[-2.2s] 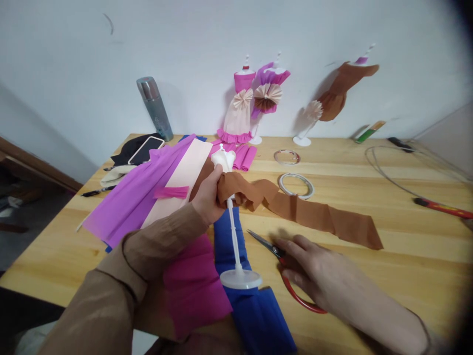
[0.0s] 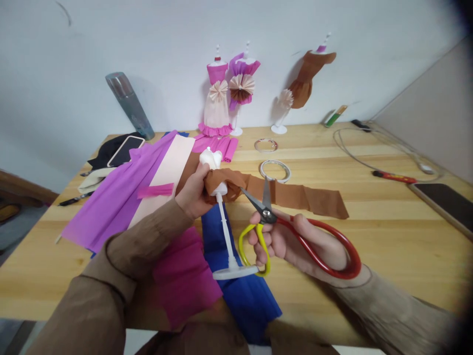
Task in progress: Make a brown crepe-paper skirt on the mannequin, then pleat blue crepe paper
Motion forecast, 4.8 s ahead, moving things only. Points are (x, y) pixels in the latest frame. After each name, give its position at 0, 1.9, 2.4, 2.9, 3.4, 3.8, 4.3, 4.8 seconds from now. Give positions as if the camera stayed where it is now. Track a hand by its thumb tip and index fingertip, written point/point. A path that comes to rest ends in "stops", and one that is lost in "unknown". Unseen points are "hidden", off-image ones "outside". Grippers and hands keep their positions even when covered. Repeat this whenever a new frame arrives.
white mini mannequin with brown paper skirt: (218, 185) (223, 188) (226, 189) (227, 192) stops
red and yellow handled scissors: (276, 225) hidden (284, 242) (286, 244) stops
long brown crepe paper strip: (288, 196) (297, 194) stops
left hand: (211, 165)/(228, 167) (213, 155)/(231, 156) (218, 158)/(238, 163) (216, 160)/(232, 162) (217, 162)/(233, 167) (217, 162)/(232, 165) (219, 161)/(233, 165) (215, 161)/(231, 164)

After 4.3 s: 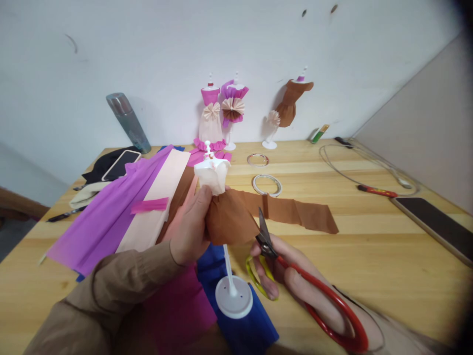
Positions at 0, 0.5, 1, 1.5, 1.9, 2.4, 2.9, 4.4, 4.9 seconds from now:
white mini mannequin with brown paper skirt: (220, 213) (220, 212) (221, 214) (221, 215) (223, 216) (227, 221) (228, 222) (231, 225) (233, 228)
left hand: (212, 181)/(225, 184) (208, 181)/(223, 182) (209, 182)/(223, 184) (210, 182)/(225, 183) (213, 183)/(229, 180) (216, 188)/(236, 185) (220, 190)/(239, 189) (225, 191)/(243, 191) (227, 195)/(245, 196)
right hand: (258, 245)/(241, 249) (261, 243)/(240, 248) (259, 249)/(246, 254) (277, 263)/(256, 263) (280, 264)/(254, 263) (283, 261)/(255, 264) (279, 263)/(250, 258) (284, 266)/(258, 263) (282, 267)/(267, 270)

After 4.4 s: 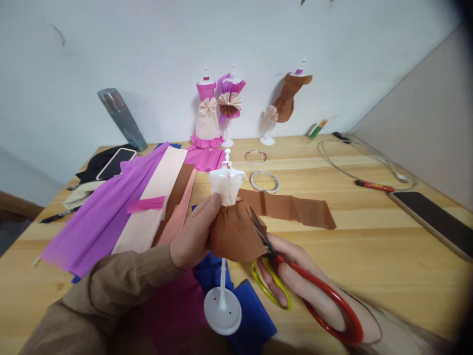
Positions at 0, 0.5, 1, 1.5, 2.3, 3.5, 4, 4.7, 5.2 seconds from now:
white mini mannequin with brown paper skirt: (228, 223) (229, 226) (228, 226) (230, 228) (223, 215) (216, 215) (216, 212) (217, 213) (216, 207)
red and yellow handled scissors: (281, 265) (281, 264) (282, 264) (279, 265) (282, 227) (260, 252) stops
left hand: (220, 189)/(240, 189) (222, 193)/(241, 193) (224, 192)/(239, 189) (226, 194)/(244, 200) (219, 183)/(244, 197) (203, 195)/(229, 180) (204, 196)/(225, 182) (204, 193)/(230, 180) (205, 187)/(229, 178)
right hand: (281, 264)/(255, 261) (279, 265)/(264, 268) (277, 264)/(258, 263) (277, 267)/(257, 264) (261, 228)/(274, 228) (254, 202)/(249, 205) (227, 207)/(232, 212) (231, 208)/(237, 214) (236, 200)/(240, 207)

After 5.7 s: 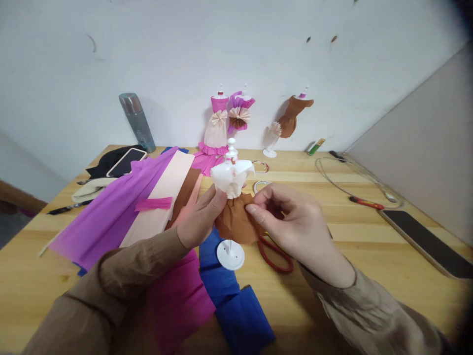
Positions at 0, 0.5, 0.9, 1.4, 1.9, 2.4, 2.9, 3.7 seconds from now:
white mini mannequin with brown paper skirt: (233, 208) (233, 209) (236, 212) (236, 212) (235, 211) (236, 212) (231, 206) (222, 209)
left hand: (223, 188)/(243, 180) (227, 186)/(247, 180) (233, 190)/(249, 181) (229, 188)/(251, 189) (232, 188)/(251, 187) (229, 192)/(245, 182) (223, 186)/(240, 179) (217, 184)/(232, 194)
right hand: (249, 205)/(255, 210) (257, 203)/(246, 203) (246, 204)/(257, 213) (247, 207)/(260, 216) (248, 203)/(261, 214) (247, 209)/(262, 219) (248, 214)/(266, 220) (256, 213)/(260, 217)

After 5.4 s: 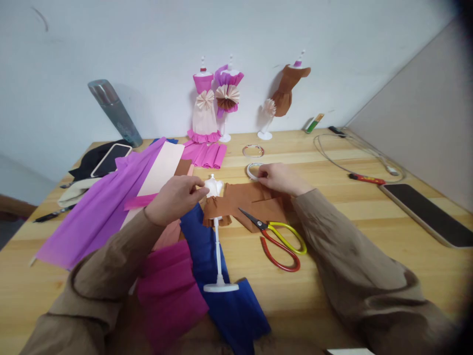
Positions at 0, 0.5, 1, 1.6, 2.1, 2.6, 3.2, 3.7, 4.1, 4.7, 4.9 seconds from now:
red and yellow handled scissors: (273, 237) (273, 237) (273, 237) (273, 237) (273, 237) (273, 237) (274, 227) (269, 220) (266, 214) (259, 204) (257, 205)
long brown crepe paper strip: (260, 203) (275, 210) (271, 198) (267, 187) stops
white tape roll: (257, 172) (255, 171) (254, 155) (240, 160) (232, 170) (221, 156) (214, 154) (223, 158) (223, 159) (225, 164) (223, 165)
left hand: (208, 192)/(206, 196) (270, 211)/(275, 204) (273, 215)/(270, 211) (238, 180)/(236, 178) (227, 178)/(227, 184) (224, 167)/(218, 171) (221, 163)/(222, 168) (233, 174)/(232, 178) (237, 179)/(235, 182) (240, 182)/(239, 187) (240, 183)/(239, 187)
right hand: (260, 180)/(259, 181) (258, 177)/(258, 180) (261, 164)/(259, 165) (252, 167)/(257, 169) (250, 176)/(252, 179) (286, 157)/(283, 163) (277, 234)/(270, 225) unknown

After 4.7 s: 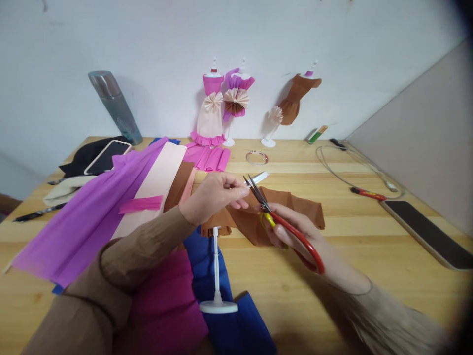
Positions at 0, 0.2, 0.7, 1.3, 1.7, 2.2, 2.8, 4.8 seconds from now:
white mini mannequin with brown paper skirt: (215, 225) (215, 225) (215, 225) (215, 225) (215, 225) (215, 225) (215, 225) (237, 206)
red and yellow handled scissors: (274, 219) (272, 220) (275, 220) (271, 218) (262, 232) stops
white tape roll: (258, 178) (257, 179) (261, 179) (246, 167) (255, 165) (256, 178) (258, 189) hidden
left hand: (249, 191)/(249, 196) (249, 192)/(249, 197) (250, 191)/(248, 197) (241, 179)/(242, 184) (249, 186)/(248, 187) (241, 187)/(241, 188) (250, 191)/(247, 195) (251, 184)/(240, 195)
right hand: (269, 224)/(253, 213) (264, 227)/(251, 212) (275, 223)/(253, 214) (266, 231)/(261, 204) (271, 226)/(263, 224) (272, 177)/(260, 176) (254, 190)/(249, 188) (271, 174)/(275, 180)

